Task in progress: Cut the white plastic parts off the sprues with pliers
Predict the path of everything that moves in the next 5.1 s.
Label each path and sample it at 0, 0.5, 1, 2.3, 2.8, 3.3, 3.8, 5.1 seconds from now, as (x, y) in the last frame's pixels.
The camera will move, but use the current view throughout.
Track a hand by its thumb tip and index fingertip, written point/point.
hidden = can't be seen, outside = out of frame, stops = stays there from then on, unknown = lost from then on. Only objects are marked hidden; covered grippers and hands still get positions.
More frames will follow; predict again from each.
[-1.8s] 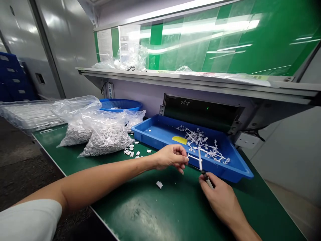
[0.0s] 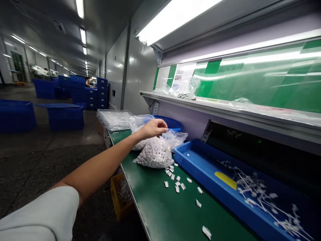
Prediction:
cutting pliers: hidden hidden outside (222, 211) (223, 212) (222, 218) (234, 215) (221, 213)
white plastic sprue: hidden hidden hidden (226, 193) (228, 198) (224, 202) (206, 198) (213, 192)
left hand: (168, 131)/(167, 131) (211, 167)/(212, 169) (259, 196)/(258, 193) (208, 185)/(213, 189) (210, 189)/(216, 193) (209, 194)/(215, 196) (202, 183)/(203, 186) (212, 195)/(210, 193)

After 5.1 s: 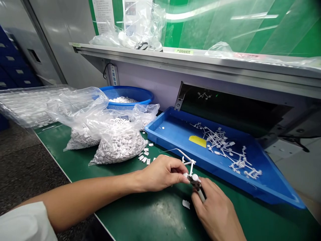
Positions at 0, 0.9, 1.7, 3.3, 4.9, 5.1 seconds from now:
cutting pliers: (197, 187) (210, 180) (207, 182) hidden hidden (283, 197)
white plastic sprue: (189, 165) (193, 182) (198, 177) hidden hidden hidden
white plastic sprue: (204, 96) (204, 96) (204, 96) (204, 96) (217, 95) (246, 133)
left hand: (189, 183)/(187, 179) (160, 105)/(158, 104) (198, 171)/(199, 168) (136, 134)/(146, 130) (215, 101)/(209, 102) (238, 137)/(226, 138)
right hand: (197, 191)/(193, 187) (203, 181)/(202, 180) (208, 184)/(203, 179) unknown

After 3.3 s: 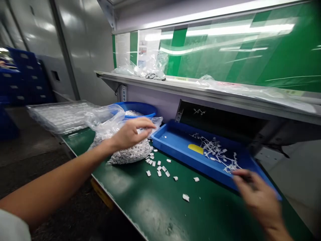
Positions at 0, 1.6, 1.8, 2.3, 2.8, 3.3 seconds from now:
cutting pliers: hidden hidden (253, 181) (242, 184) (213, 189) (216, 189)
white plastic sprue: (199, 112) (211, 110) (234, 138) (225, 184) (210, 163) (215, 169)
left hand: (151, 134)/(157, 133) (207, 115)/(202, 116) (222, 141)/(215, 142) (214, 189)/(212, 180) (201, 170)/(200, 168) (206, 180)/(205, 176)

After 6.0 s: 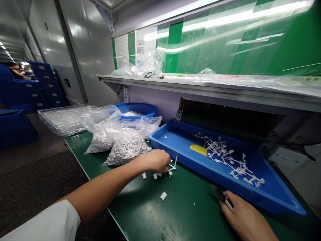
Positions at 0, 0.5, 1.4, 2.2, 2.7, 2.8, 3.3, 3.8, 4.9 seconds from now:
cutting pliers: (223, 197) (222, 197) (208, 200) (226, 195) (239, 193) (236, 191) (230, 194) (219, 198) (214, 195)
white plastic sprue: (172, 167) (182, 169) (198, 177) (199, 190) (199, 190) (200, 189) (203, 187) (204, 206) (209, 219)
small white plastic part: hidden hidden hidden hidden hidden hidden hidden (203, 189) (202, 181)
left hand: (166, 168)/(166, 169) (178, 176)/(180, 175) (201, 194)/(200, 189) (160, 110)/(161, 108) (199, 180)/(209, 186) (199, 181)/(211, 192) (216, 189)/(215, 188) (207, 192)/(204, 189) (206, 182)/(202, 182)
right hand: (221, 201)/(222, 203) (220, 200)/(220, 203) (207, 204)/(205, 205) unknown

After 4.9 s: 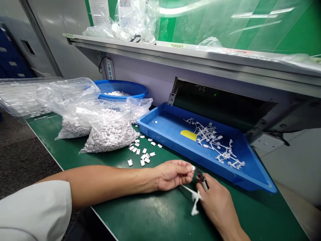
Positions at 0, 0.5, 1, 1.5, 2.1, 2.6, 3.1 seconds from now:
cutting pliers: (202, 179) (192, 218) outside outside (180, 196) (177, 159) (178, 167)
white plastic sprue: hidden hidden hidden hidden (198, 134) (170, 151) (177, 160)
small white plastic part: (193, 168) (168, 128) (116, 105) hidden hidden hidden hidden
left hand: (197, 169)/(193, 169) (166, 130)/(165, 127) (114, 107)/(119, 106) (116, 172)/(132, 170) (150, 187)/(158, 193) (164, 158)/(164, 156) (162, 152)/(169, 152)

